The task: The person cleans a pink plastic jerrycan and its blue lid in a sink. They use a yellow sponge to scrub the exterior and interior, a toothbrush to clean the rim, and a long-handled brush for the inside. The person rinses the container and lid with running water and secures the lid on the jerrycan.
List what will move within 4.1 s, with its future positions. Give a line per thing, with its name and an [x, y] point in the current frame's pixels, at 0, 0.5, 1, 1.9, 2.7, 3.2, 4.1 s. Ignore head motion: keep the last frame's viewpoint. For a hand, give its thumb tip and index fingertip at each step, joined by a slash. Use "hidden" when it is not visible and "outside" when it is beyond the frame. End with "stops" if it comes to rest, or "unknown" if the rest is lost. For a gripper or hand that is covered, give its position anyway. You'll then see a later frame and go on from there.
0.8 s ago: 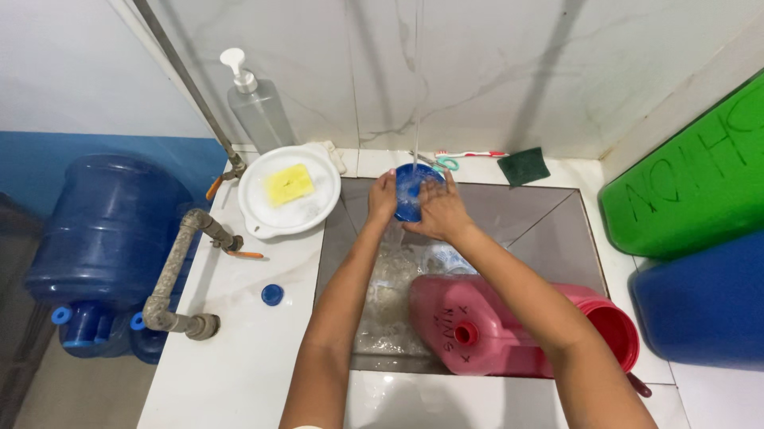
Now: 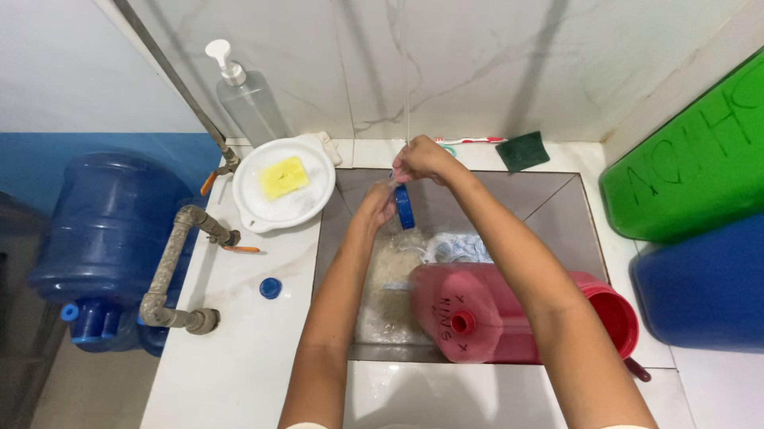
large blue screw lid: [405, 206] [402, 156] [395, 177] [460, 185] [490, 200] [497, 217] [510, 240]
small blue cap: [270, 287] [270, 287] [270, 287] [417, 180] [411, 171] [414, 164] [462, 320]
left hand: [395, 176]/[402, 180] [407, 183]/[409, 173] [310, 266]/[308, 251] [414, 179]/[414, 170] [413, 157]/[419, 156] [416, 175]/[416, 173] [468, 340]/[466, 319]
right hand: [404, 155]/[397, 166] [423, 173]/[412, 162] [410, 205]/[392, 195] [489, 183]/[477, 163] [513, 188]/[517, 181] [514, 212]/[525, 206] [534, 244]/[543, 239]

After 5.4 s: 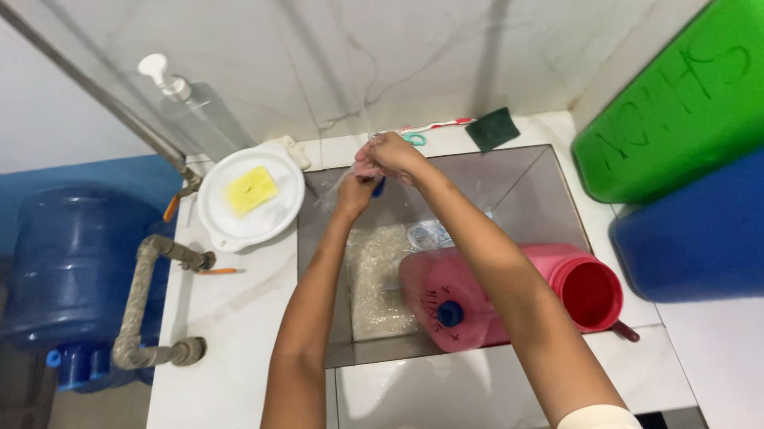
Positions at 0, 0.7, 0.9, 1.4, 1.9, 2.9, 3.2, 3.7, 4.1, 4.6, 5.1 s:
large blue screw lid: [378, 185] [533, 198] [584, 249] [547, 228] [524, 234] [382, 207] [357, 209] [376, 194] [446, 196] [438, 210] [339, 211]
small blue cap: [449, 313] [443, 293] [442, 287] [411, 277] [397, 281] [377, 321] [371, 332] [352, 266] [336, 208] [333, 257] [350, 330]
pink plastic jerrycan: [504, 296] [508, 283] [506, 279] [478, 256] [465, 268] [410, 269] [403, 266] [407, 258] [418, 246] [416, 257] [395, 265]
left hand: [376, 176]/[374, 176] [525, 270]/[517, 255] [529, 285]/[520, 276] [490, 269]/[483, 257] [481, 263]/[470, 258] [378, 264]/[366, 260] [369, 259]/[359, 261] [368, 243]/[357, 236] [398, 207]/[391, 188] [395, 239]/[389, 223] [354, 255]/[348, 256]
right hand: [368, 148]/[362, 155] [514, 208]/[534, 161] [556, 277]/[565, 220] [504, 251]/[529, 206] [496, 253]/[497, 213] [386, 183]/[396, 178] [364, 176]/[360, 170] [376, 167]/[370, 175] [380, 156]/[379, 171] [376, 160]/[372, 169] [375, 168]/[374, 177]

